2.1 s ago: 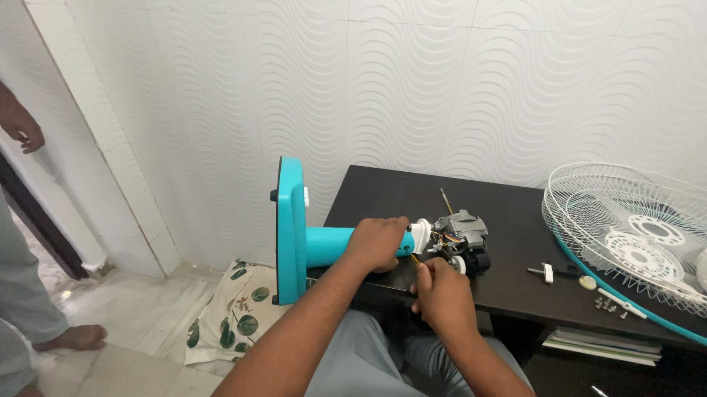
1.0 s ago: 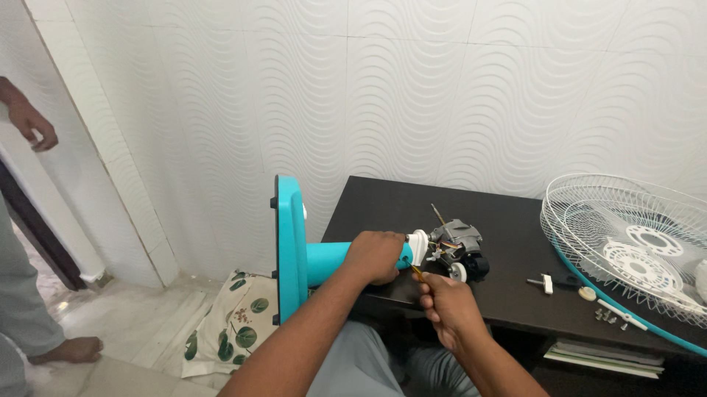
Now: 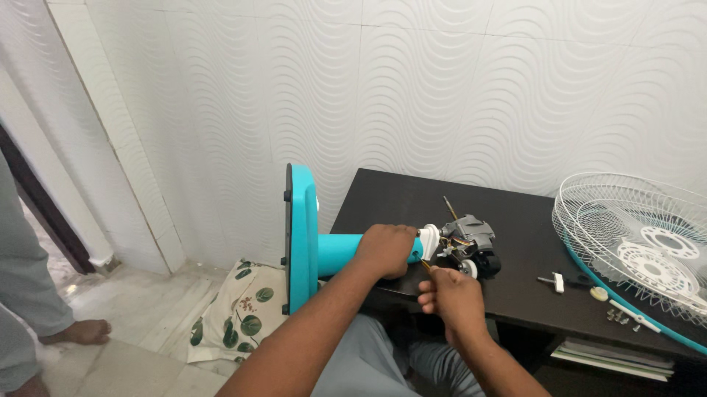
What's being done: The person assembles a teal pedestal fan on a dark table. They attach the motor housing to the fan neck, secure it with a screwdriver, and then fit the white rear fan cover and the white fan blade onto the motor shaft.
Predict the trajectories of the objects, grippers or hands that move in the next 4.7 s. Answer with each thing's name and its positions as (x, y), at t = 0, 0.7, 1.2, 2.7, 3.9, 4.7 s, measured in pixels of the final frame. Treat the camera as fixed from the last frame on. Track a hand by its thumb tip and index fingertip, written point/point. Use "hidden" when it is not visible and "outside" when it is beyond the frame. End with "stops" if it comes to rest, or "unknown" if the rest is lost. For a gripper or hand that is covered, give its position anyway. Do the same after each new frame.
right hand: (435, 269)/(425, 273) (430, 282)/(433, 268) (429, 276)/(432, 265) (434, 279)/(434, 260) (429, 268)/(434, 265) (429, 258)/(428, 261)

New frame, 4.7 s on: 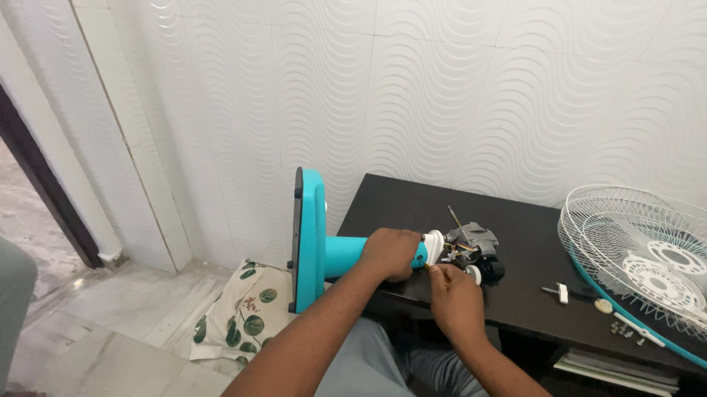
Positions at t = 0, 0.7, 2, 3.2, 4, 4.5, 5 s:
yellow screwdriver: (431, 268) (430, 268) hidden hidden hidden (444, 265) (445, 272)
right hand: (433, 265)/(432, 269) (436, 266)/(436, 270) (437, 289)/(438, 280) (430, 272)/(432, 277) (441, 287)/(437, 268) (446, 274)/(447, 257) (445, 280)/(448, 268)

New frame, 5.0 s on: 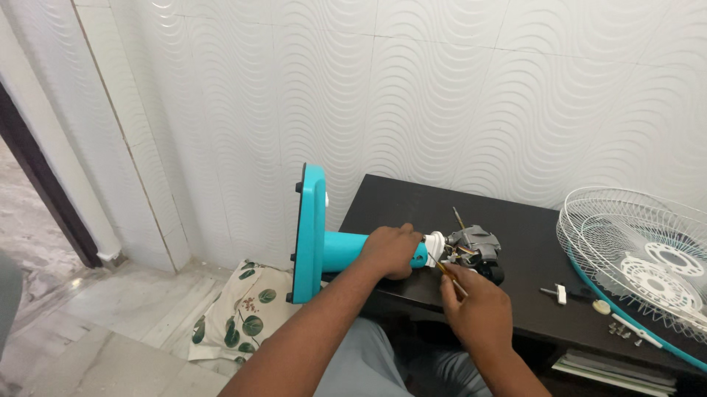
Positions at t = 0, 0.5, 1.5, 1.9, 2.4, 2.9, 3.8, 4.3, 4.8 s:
right hand: (445, 279)/(447, 267) (434, 279)/(438, 268) (433, 293)/(431, 269) (433, 286)/(429, 265) (434, 269)/(431, 265) (442, 285)/(438, 273) (432, 287)/(433, 264) (430, 268)/(431, 268) (426, 271)/(423, 275)

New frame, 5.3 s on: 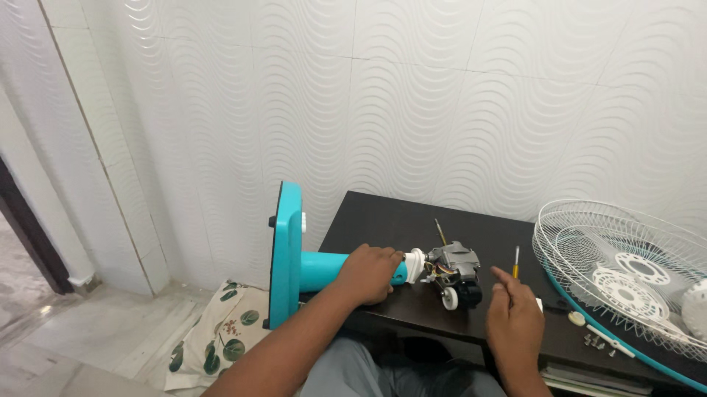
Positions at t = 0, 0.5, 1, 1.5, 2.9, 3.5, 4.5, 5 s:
teal fan stand with motor: (337, 271) (337, 268) (335, 264) (332, 270) (336, 230) (338, 234) (365, 206) (399, 204)
yellow screwdriver: (516, 267) (488, 256) (489, 259) (489, 257) (465, 269) (470, 262) (461, 265) (469, 266)
left hand: (389, 293)/(400, 257) (392, 290)/(399, 258) (398, 284)/(395, 258) (397, 288)/(390, 252) (363, 260)/(357, 224) (367, 258)/(365, 233) (379, 241)/(389, 216) (397, 235)/(416, 213)
right hand: (498, 284)/(499, 267) (449, 283)/(472, 267) (449, 280)/(472, 264) (448, 275)/(472, 255) (440, 293)/(449, 273) (438, 295)/(458, 258) (428, 312)/(456, 260) (430, 313)/(461, 262)

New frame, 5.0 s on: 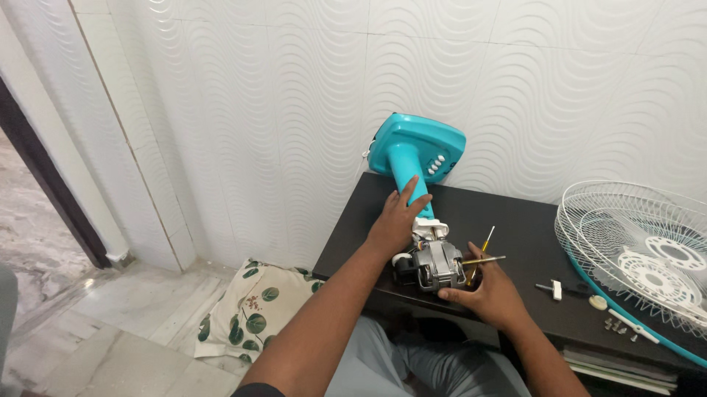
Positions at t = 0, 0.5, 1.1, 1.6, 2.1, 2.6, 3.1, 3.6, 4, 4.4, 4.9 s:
yellow screwdriver: (484, 248) (480, 246) (478, 248) (485, 244) (502, 243) (484, 246) (496, 243) (489, 243) (487, 243) (490, 244) (482, 244)
left hand: (410, 217)/(429, 194) (405, 242)/(420, 203) (446, 292)/(411, 233) (420, 266)/(410, 235) (410, 256)/(408, 230) (405, 241)/(402, 223) stops
right hand: (442, 294)/(476, 245) (441, 289)/(470, 249) (442, 286)/(466, 253) (474, 263)/(471, 260) (486, 257)/(483, 249) (480, 253)/(480, 274) (479, 254)/(476, 256) (479, 252)/(475, 270) (476, 259)/(475, 271) (472, 266)/(472, 265) (469, 262)/(466, 261)

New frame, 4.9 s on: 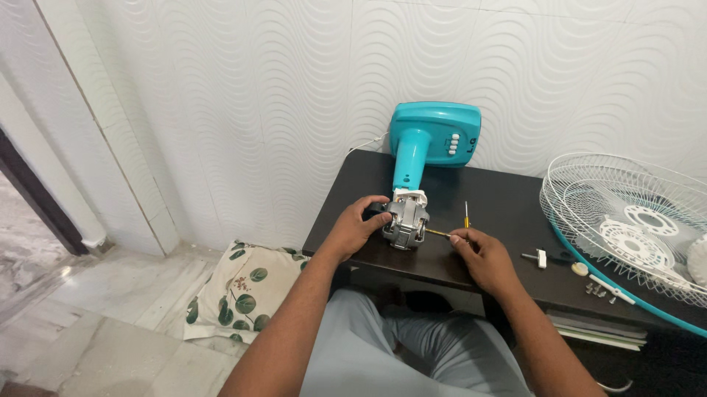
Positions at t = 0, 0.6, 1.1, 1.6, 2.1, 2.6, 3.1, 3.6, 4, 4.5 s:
yellow screwdriver: (466, 222) (461, 222) (473, 221) (471, 220) (472, 220) (477, 219) (472, 219) (483, 218) (482, 219) (518, 225)
right hand: (454, 239)/(451, 239) (449, 234)/(451, 246) (458, 238)/(459, 240) (454, 239)/(455, 239) (455, 238)/(457, 241) (454, 240)/(457, 239) (456, 236)/(456, 245) (458, 246)/(461, 233) (461, 241)/(461, 238) (491, 240)/(498, 217)

